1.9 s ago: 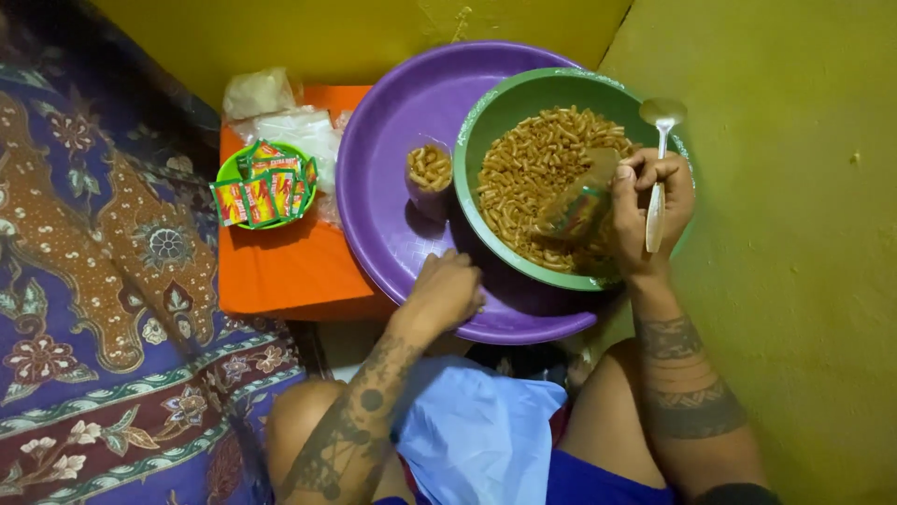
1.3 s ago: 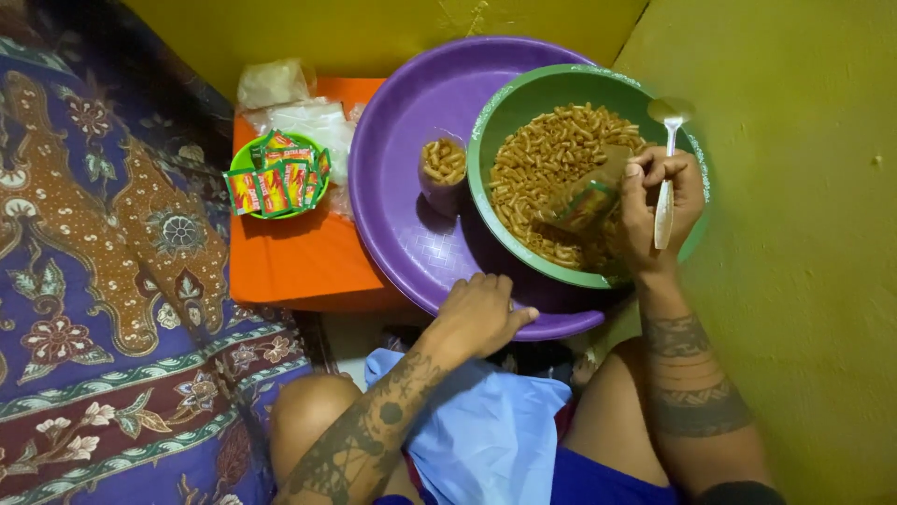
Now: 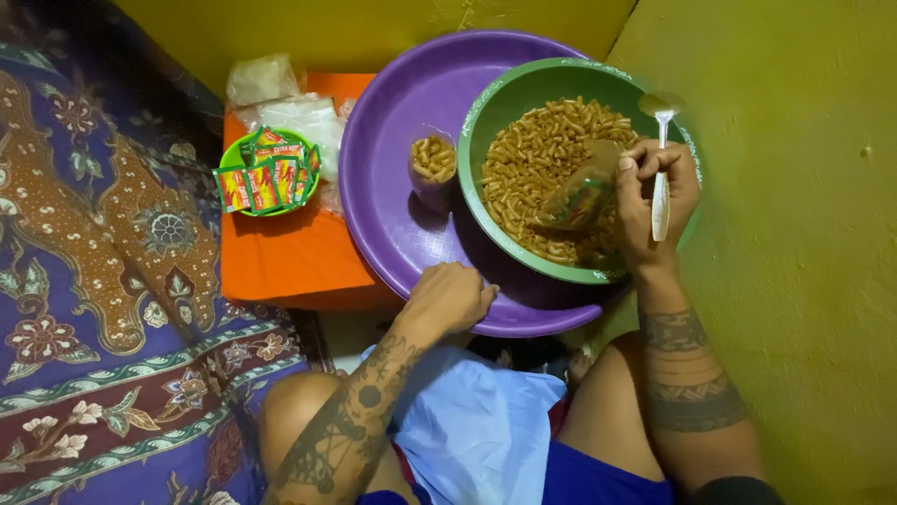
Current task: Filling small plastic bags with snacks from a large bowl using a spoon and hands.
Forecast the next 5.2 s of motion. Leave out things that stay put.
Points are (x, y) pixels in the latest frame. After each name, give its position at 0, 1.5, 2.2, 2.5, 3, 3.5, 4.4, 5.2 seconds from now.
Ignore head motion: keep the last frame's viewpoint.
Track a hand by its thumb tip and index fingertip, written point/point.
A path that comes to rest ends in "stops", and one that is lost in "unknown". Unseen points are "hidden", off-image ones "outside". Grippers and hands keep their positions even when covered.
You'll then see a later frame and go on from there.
metal spoon: (662, 160) (671, 167) (642, 166) (653, 166) (677, 195) (602, 222) (579, 209) (565, 193)
clear plastic snack bag with sauce sachet: (582, 194) (591, 197) (577, 194) (572, 196) (585, 187) (512, 252) (495, 245) (477, 211)
left hand: (491, 292)/(470, 304) (480, 169)/(463, 152) (432, 179)/(414, 139) (445, 185)/(411, 121) (518, 255)/(488, 192) (518, 305)/(515, 245) (470, 286)/(483, 217) (479, 261)/(459, 204)
right hand: (628, 156)/(645, 179) (638, 157)/(654, 180) (607, 166)/(624, 189) (619, 164)/(633, 188) (637, 176)/(654, 213) (555, 248)/(582, 275) (530, 238)/(563, 222) (517, 235)/(549, 225)

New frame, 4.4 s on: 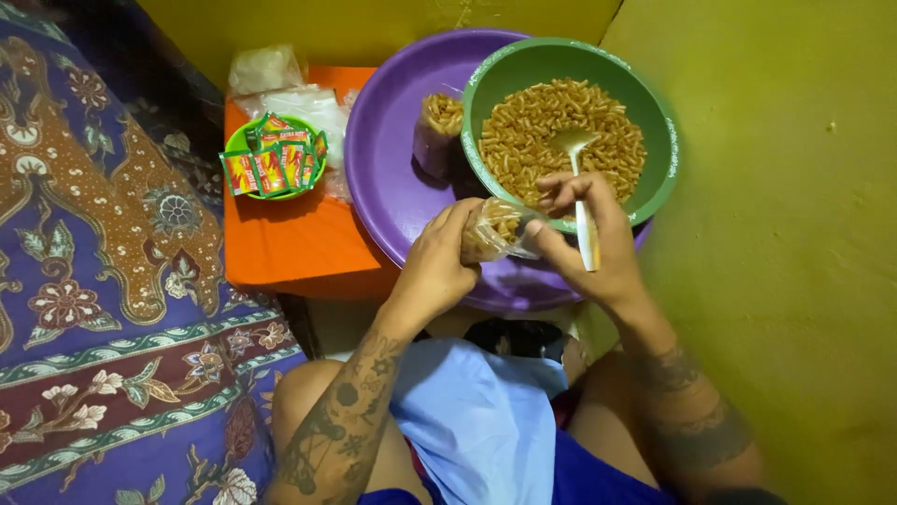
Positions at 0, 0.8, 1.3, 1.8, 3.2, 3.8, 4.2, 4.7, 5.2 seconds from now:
metal spoon: (577, 194) (564, 177) (585, 167) (578, 178) (580, 163) (624, 143) (625, 142) (626, 143) (559, 195)
clear plastic snack bag with sauce sachet: (496, 231) (478, 201) (497, 211) (504, 222) (415, 185) (439, 192) (457, 199) (485, 226) (484, 223)
left hand: (471, 273)/(484, 205) (481, 248)/(461, 194) (471, 260)/(474, 189) (480, 271)/(487, 202) (462, 213)/(419, 177) (486, 218)/(447, 180) (493, 229)/(460, 190) (495, 259)/(475, 221) (494, 257)/(476, 220)
right hand: (530, 222)/(562, 206) (518, 219)/(549, 208) (533, 192)/(561, 193) (532, 186)/(556, 187) (571, 163)/(568, 176) (636, 123)/(618, 137) (636, 118)/(616, 137) (634, 121)/(613, 143) (539, 186)/(532, 195)

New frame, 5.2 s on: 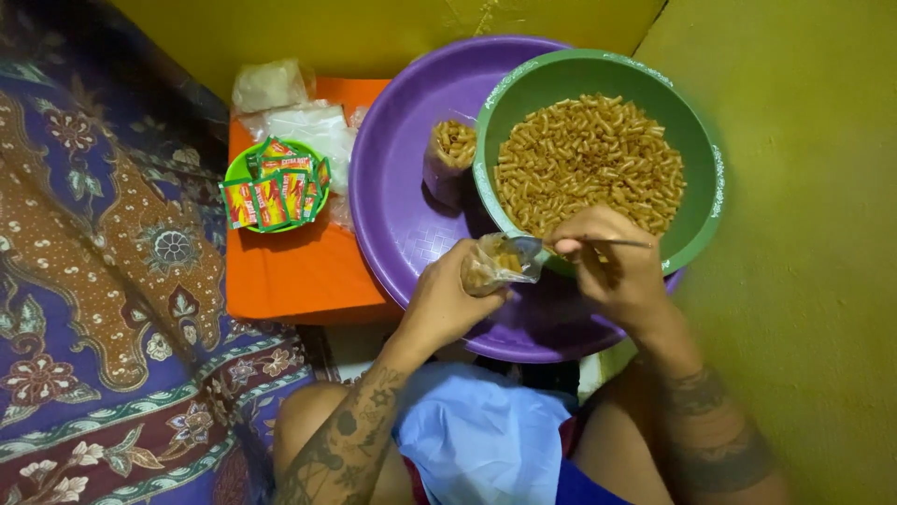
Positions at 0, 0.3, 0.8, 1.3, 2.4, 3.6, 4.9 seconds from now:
metal spoon: (577, 244) (596, 217) (537, 264) (558, 225) (579, 231) (626, 182) (608, 202)
clear plastic snack bag with sauce sachet: (496, 264) (496, 259) (487, 254) (495, 257) (507, 262) (463, 237) (497, 257)
left hand: (507, 301)/(487, 259) (509, 295)/(487, 252) (498, 296)/(485, 248) (507, 296)/(494, 250) (528, 312)/(514, 257) (512, 277)/(483, 244) (516, 294)/(492, 252)
right hand: (555, 235)/(548, 241) (595, 220)/(573, 209) (506, 265)/(507, 256) (531, 244)/(535, 230) (552, 216)/(543, 211) (642, 161)/(627, 184) (624, 176)/(591, 202)

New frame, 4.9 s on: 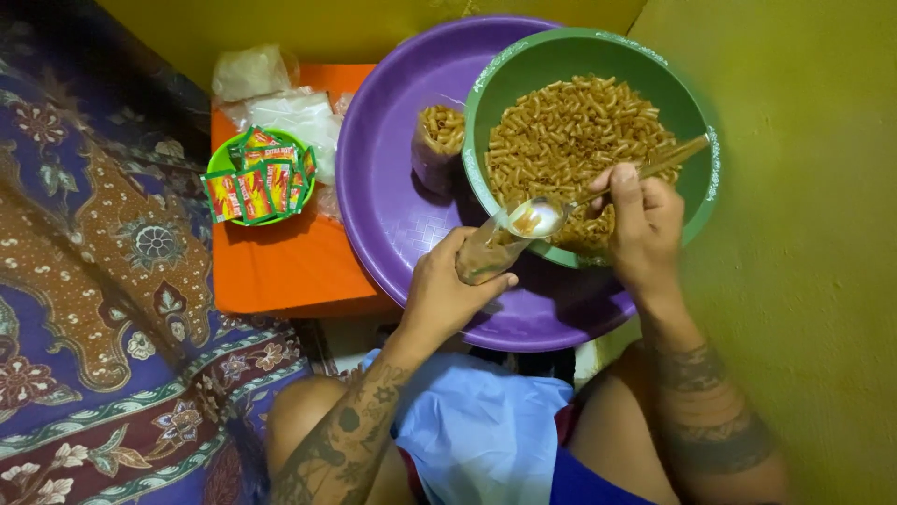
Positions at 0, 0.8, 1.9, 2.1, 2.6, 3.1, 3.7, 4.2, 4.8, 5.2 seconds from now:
metal spoon: (605, 188) (558, 221) (553, 237) (552, 242) (541, 236) (530, 243) (519, 250) (518, 247) (521, 248) (536, 246)
clear plastic snack bag with sauce sachet: (493, 247) (486, 247) (490, 257) (494, 261) (492, 265) (479, 269) stops
left hand: (513, 284)/(488, 241) (516, 283)/(488, 244) (512, 289)/(492, 245) (514, 289)/(493, 250) (502, 286)/(484, 234) (467, 253)/(459, 253) (475, 252)/(468, 250) (469, 260)/(464, 251) (471, 320)/(465, 225) (487, 316)/(490, 256)
right hand: (622, 160)/(588, 189) (528, 231)/(513, 226) (515, 243)/(502, 241) (517, 245)/(504, 242) (516, 244)/(508, 245) (509, 251)/(496, 246) (499, 257)/(491, 252) (498, 257)/(488, 248) (497, 252)/(484, 245) (508, 248)/(497, 240)

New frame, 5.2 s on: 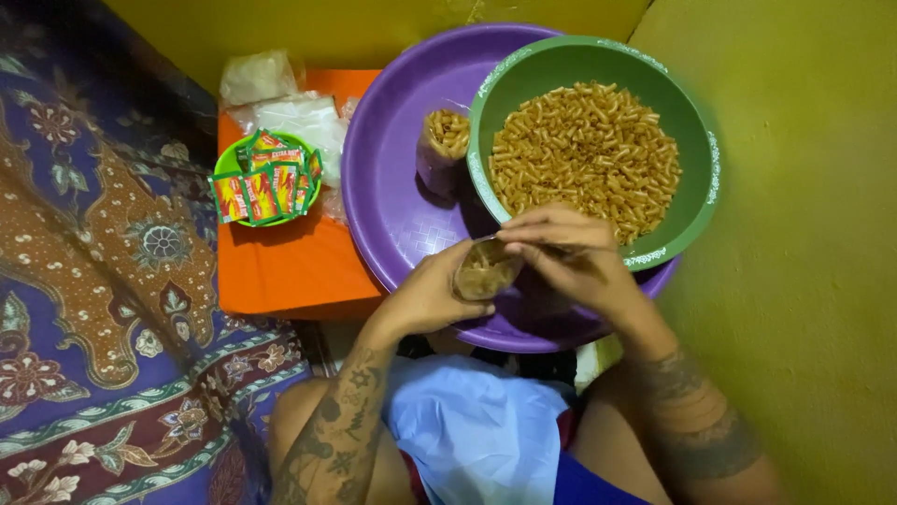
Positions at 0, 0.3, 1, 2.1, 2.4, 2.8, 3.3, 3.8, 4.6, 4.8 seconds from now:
metal spoon: (538, 245) (605, 171) (604, 175) (567, 208) (542, 251) (545, 258) (538, 257) (541, 268) (535, 276) (532, 280)
clear plastic snack bag with sauce sachet: (485, 269) (474, 250) (444, 223) (494, 259) (481, 252) (474, 243) (475, 244) (482, 250) stops
left hand: (489, 315)/(492, 256) (481, 295)/(477, 240) (481, 254)/(451, 213) (503, 305)/(494, 261) (497, 285)/(487, 235) (499, 277)/(474, 244) (494, 282)/(481, 229) (467, 256)/(470, 249) (477, 303)/(482, 216) (488, 292)/(495, 227)
right hand: (510, 247)/(500, 239) (574, 174)/(565, 166) (591, 182)/(583, 187) (535, 206)/(531, 209) (515, 244)/(499, 243) (503, 247)/(487, 240) (499, 251)/(485, 246) (498, 257)/(484, 249) (491, 263)/(475, 264) (490, 266)/(478, 266)

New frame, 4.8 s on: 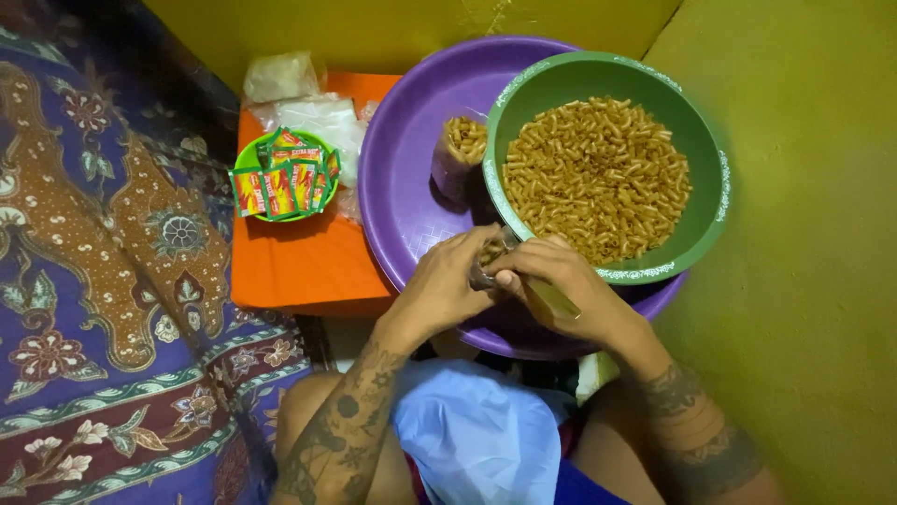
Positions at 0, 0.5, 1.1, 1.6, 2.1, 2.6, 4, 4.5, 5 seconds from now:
metal spoon: (540, 288) (539, 283) (542, 281) (542, 278) (541, 280) (540, 281) (545, 279) (543, 282) (545, 239)
clear plastic snack bag with sauce sachet: (491, 260) (486, 259) (486, 260) (486, 261) (485, 264) (485, 265) (480, 268) (486, 258) (476, 248)
left hand: (494, 298)/(504, 234) (497, 292)/(486, 243) (495, 292)/(487, 250) (499, 287)/(495, 241) (497, 287)/(498, 245) (495, 290)/(491, 238) (466, 245)/(460, 218) (495, 306)/(490, 238) (482, 279)/(483, 234)
right hand: (499, 273)/(488, 271) (494, 277)/(487, 267) (498, 275)/(487, 267) (500, 273)/(488, 264) (497, 275)/(489, 270) (496, 276)/(491, 271) (505, 269)/(493, 266) (504, 268)/(487, 265) (543, 239)/(524, 230)

